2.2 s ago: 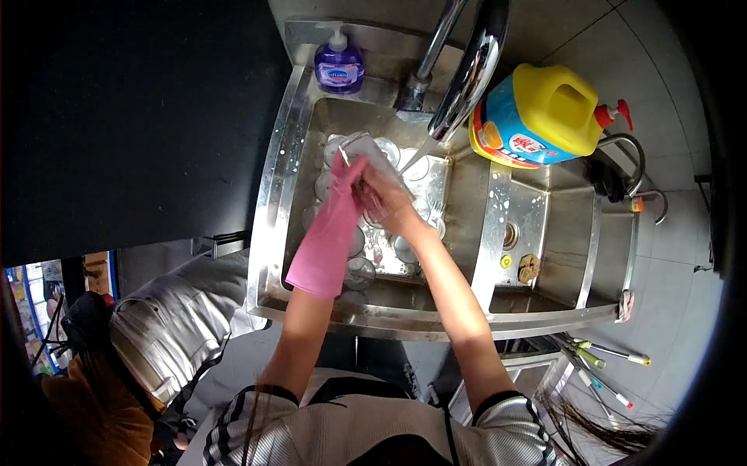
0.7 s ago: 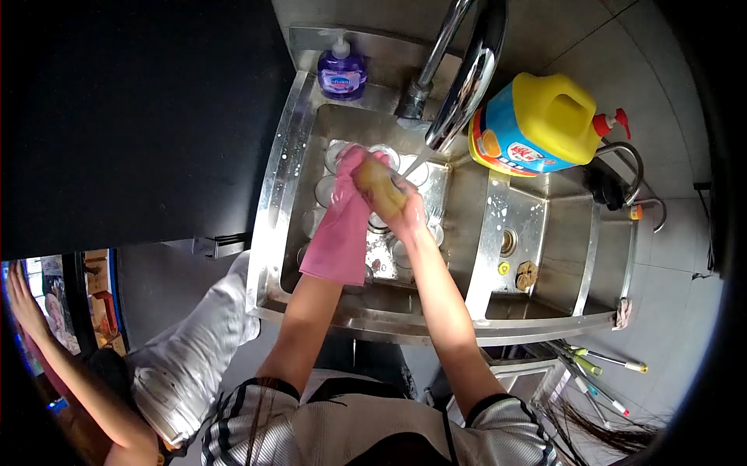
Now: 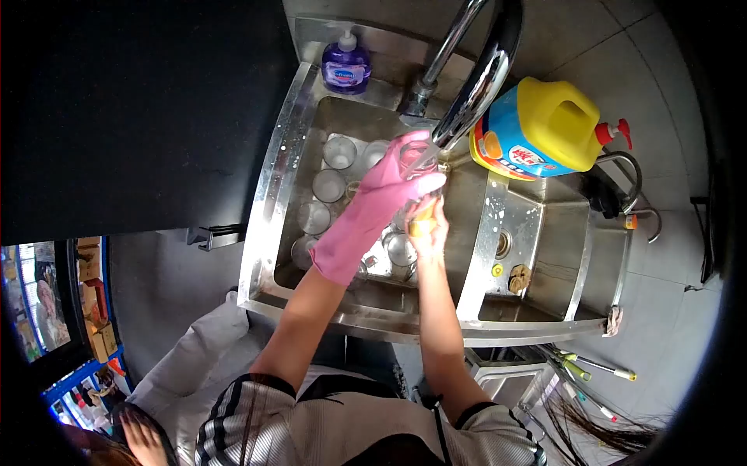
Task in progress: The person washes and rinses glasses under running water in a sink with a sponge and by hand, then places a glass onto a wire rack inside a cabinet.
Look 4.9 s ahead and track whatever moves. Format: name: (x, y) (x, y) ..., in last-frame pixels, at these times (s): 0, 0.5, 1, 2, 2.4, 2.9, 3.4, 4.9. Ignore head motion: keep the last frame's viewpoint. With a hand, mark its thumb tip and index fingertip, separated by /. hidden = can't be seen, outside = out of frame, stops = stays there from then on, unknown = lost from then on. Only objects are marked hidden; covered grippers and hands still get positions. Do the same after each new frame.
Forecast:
tall clear drinking glass: (419, 169) (471, 225) (411, 181) (367, 175) (366, 185) (356, 188) (340, 196) (320, 231)
yellow and green sponge: (425, 221) (479, 268) (433, 222) (371, 180) (403, 152) (395, 161) (382, 173) (384, 167)
left hand: (411, 149)/(419, 143) (395, 138)/(422, 141) (399, 163)/(395, 150) (368, 155)/(380, 148) (348, 151)/(365, 164) (323, 157)/(353, 169) (310, 167)/(338, 179) (290, 203)/(327, 208)
right hand: (443, 200)/(433, 195) (492, 253)/(488, 248) (433, 208)/(429, 201) (372, 171)/(379, 141) (392, 145)/(390, 148) (410, 147)/(397, 141) (391, 145)/(382, 147) (392, 147)/(375, 140)

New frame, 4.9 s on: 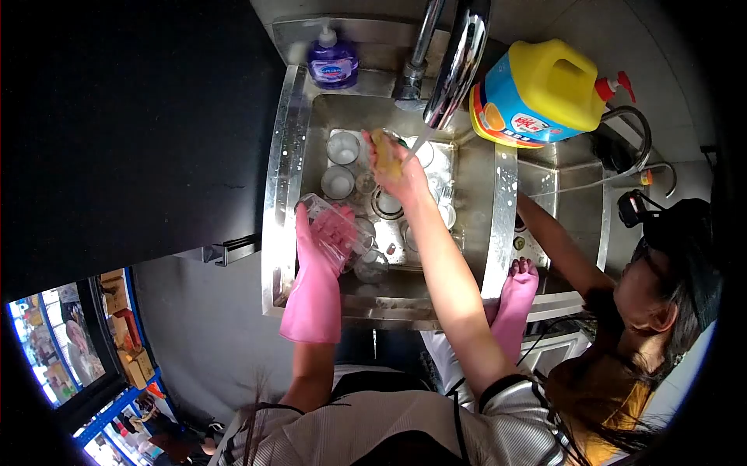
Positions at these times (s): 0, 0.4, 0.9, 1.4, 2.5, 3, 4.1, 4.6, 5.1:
tall clear drinking glass: (333, 230) (343, 235) (347, 236) (350, 244) (371, 248) (374, 183) (422, 168) (381, 155) (409, 154)
yellow and green sponge: (386, 156) (389, 163) (467, 112) hidden (508, 183) stops
left hand: (298, 207)/(336, 206) (307, 210)/(342, 212) (306, 215)/(339, 215) (314, 221)/(350, 224) (342, 223)/(372, 232) (337, 178)/(370, 178) (419, 150)/(421, 142) (390, 156)/(389, 145) (392, 163)/(396, 157)
right hand: (391, 134)/(373, 131) (386, 136)/(381, 143) (455, 112)/(473, 103) (446, 97)/(453, 73) (416, 149)/(409, 154) (395, 171)/(388, 152) (438, 167)/(434, 166) (392, 142)/(387, 137) (389, 166)/(404, 126)

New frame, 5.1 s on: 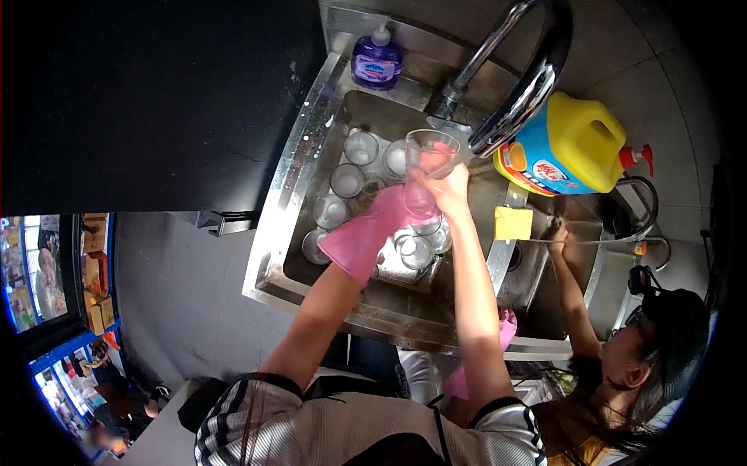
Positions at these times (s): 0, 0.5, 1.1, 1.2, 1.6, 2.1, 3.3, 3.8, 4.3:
tall clear drinking glass: (430, 171) (428, 178) (441, 188) (426, 181) (409, 163) (437, 198) (417, 175) (423, 178) (427, 181)
left hand: (410, 176)/(415, 171) (453, 162)/(459, 152) (414, 145)/(423, 133) (388, 146)/(401, 139) (403, 165)/(412, 158) (428, 194)/(433, 183) (412, 177)/(415, 167) (421, 192)/(420, 177) (414, 175)/(419, 172)
right hand: (408, 178)/(432, 143) (410, 187)/(429, 158) (409, 201)/(442, 171) (401, 196)/(433, 166) (387, 174)/(418, 143) (411, 208)/(467, 168) (472, 123)/(478, 122) (466, 126)/(469, 130) (465, 127)/(467, 129)

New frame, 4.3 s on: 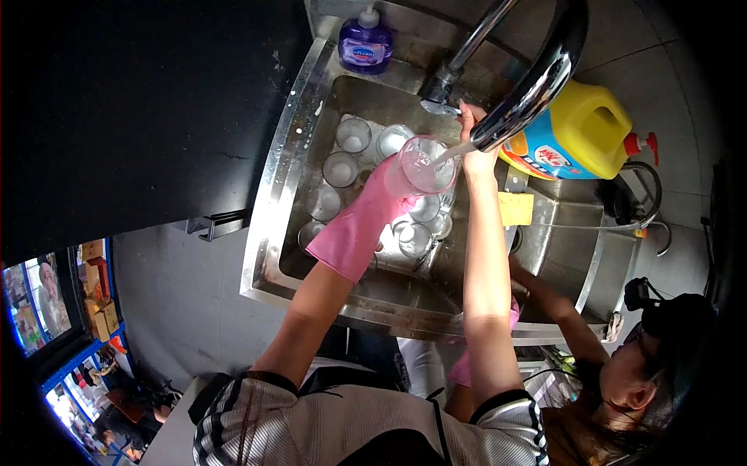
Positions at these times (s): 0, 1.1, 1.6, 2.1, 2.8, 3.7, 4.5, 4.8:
tall clear drinking glass: (424, 168) (405, 162) (429, 174) (414, 169) (438, 168) (434, 171) (410, 229) (436, 171)
left hand: (410, 162)/(415, 159) (384, 159)/(385, 145) (442, 163)/(442, 141) unknown
right hand: (462, 110)/(464, 112) (381, 180)/(411, 151) (405, 175)/(425, 161) (405, 166)/(419, 146) (421, 181)/(447, 143) (410, 187)/(454, 155) (427, 190)/(397, 203) (469, 155)/(440, 150)

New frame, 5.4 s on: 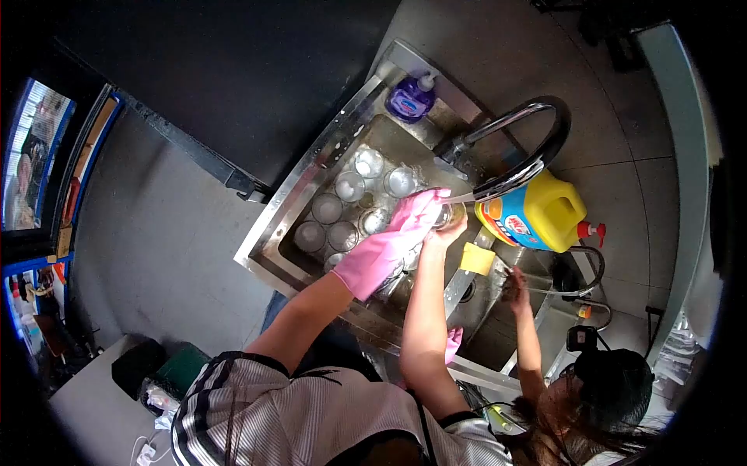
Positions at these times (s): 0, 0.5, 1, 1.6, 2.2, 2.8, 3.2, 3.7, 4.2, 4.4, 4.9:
tall clear drinking glass: (441, 213) (429, 213) (409, 198) (421, 198) (443, 237) (420, 187) (406, 189) (409, 200) (407, 200) (429, 188) (446, 207)
left hand: (436, 190)/(441, 196) (429, 218)/(423, 204) (410, 224)/(398, 216) (408, 216)/(399, 201) (423, 179)/(445, 187) (409, 207)/(402, 190) (388, 211)/(383, 179) (403, 213)/(406, 195) (402, 189)/(409, 186) (395, 183)/(406, 182) (404, 189)/(418, 192)
right hand: (468, 215)/(450, 196) (454, 204)/(439, 195) (412, 170)/(428, 171) (442, 193)/(433, 186) (491, 234)/(487, 227) (430, 176)/(430, 172) (415, 174)/(413, 178) (432, 171)/(427, 191) (427, 183)/(429, 173) (409, 194)/(448, 172) (420, 205)/(469, 195)

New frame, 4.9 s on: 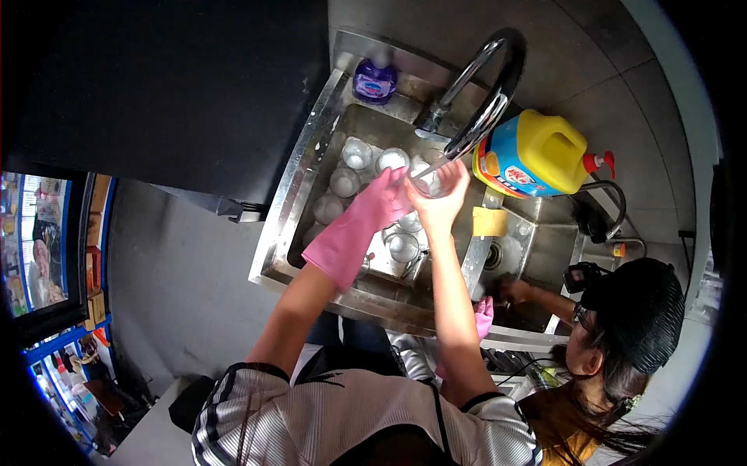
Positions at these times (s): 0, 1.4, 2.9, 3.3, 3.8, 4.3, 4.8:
tall clear drinking glass: (431, 177) (402, 171) (408, 180) (401, 193) (392, 210) (381, 230) (428, 226)
left hand: (389, 170)/(405, 169) (350, 186)/(361, 184) unknown
right hand: (403, 181)/(453, 158) (430, 148)/(408, 145) (432, 144)/(416, 140) (447, 142)/(440, 148) (453, 136)/(450, 141) (412, 224)/(403, 189) (455, 199)/(419, 198)

